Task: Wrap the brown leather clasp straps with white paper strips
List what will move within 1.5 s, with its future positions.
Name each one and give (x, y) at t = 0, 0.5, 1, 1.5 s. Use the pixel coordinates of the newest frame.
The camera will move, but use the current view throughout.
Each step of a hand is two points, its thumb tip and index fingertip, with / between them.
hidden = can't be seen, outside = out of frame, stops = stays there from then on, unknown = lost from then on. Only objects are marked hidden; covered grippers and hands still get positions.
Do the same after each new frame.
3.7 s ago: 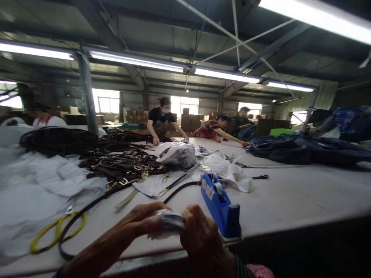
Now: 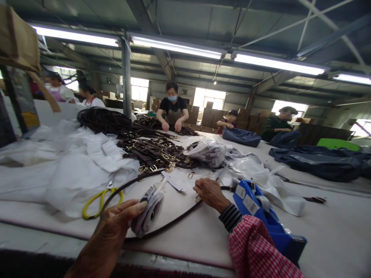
coiled brown strap bundle in white wrapping: (148, 209) (143, 207) (153, 208) (164, 209)
white paper strip: hidden (169, 179) (170, 183) (186, 219)
right hand: (196, 187)/(198, 191) (177, 186)/(176, 187) (180, 185)/(178, 187) (198, 230)/(197, 240)

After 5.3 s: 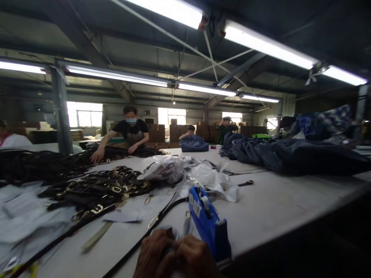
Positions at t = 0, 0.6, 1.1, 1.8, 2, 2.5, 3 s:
coiled brown strap bundle in white wrapping: (174, 246) (170, 240) (168, 233) (170, 238) (162, 236) (149, 239) (119, 250)
white paper strip: hidden hidden hidden hidden (167, 234) (153, 238) (130, 242)
left hand: (171, 252)/(174, 247) (167, 247)/(171, 234) (170, 261)/(174, 254) (176, 258)/(169, 250) (164, 247)/(165, 239) (151, 247)/(154, 241) (118, 254)/(125, 247)
right hand: (179, 253)/(174, 257) (174, 252)/(174, 246) (176, 246)/(173, 256) (177, 244)/(172, 257) (172, 231)/(168, 240) (160, 236)/(157, 244) (143, 241)/(126, 245)

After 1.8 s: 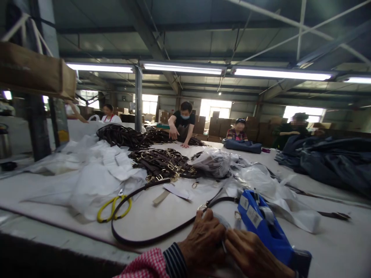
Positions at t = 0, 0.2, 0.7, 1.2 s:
coiled brown strap bundle in white wrapping: (223, 232) (216, 226) (205, 223) (187, 221)
white paper strip: hidden (220, 227) (209, 225) (196, 219)
left hand: (229, 255)/(221, 242) (217, 237)/(217, 230) (208, 232)/(210, 227) (188, 225)/(190, 221)
right hand: (233, 243)/(227, 252) (228, 227)/(222, 233) (216, 226)/(213, 232) (206, 225)/(192, 220)

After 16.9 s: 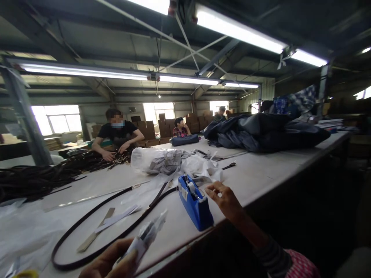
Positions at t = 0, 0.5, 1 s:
right hand: (203, 195)/(205, 198) (198, 202)/(199, 204) (205, 209)/(210, 218)

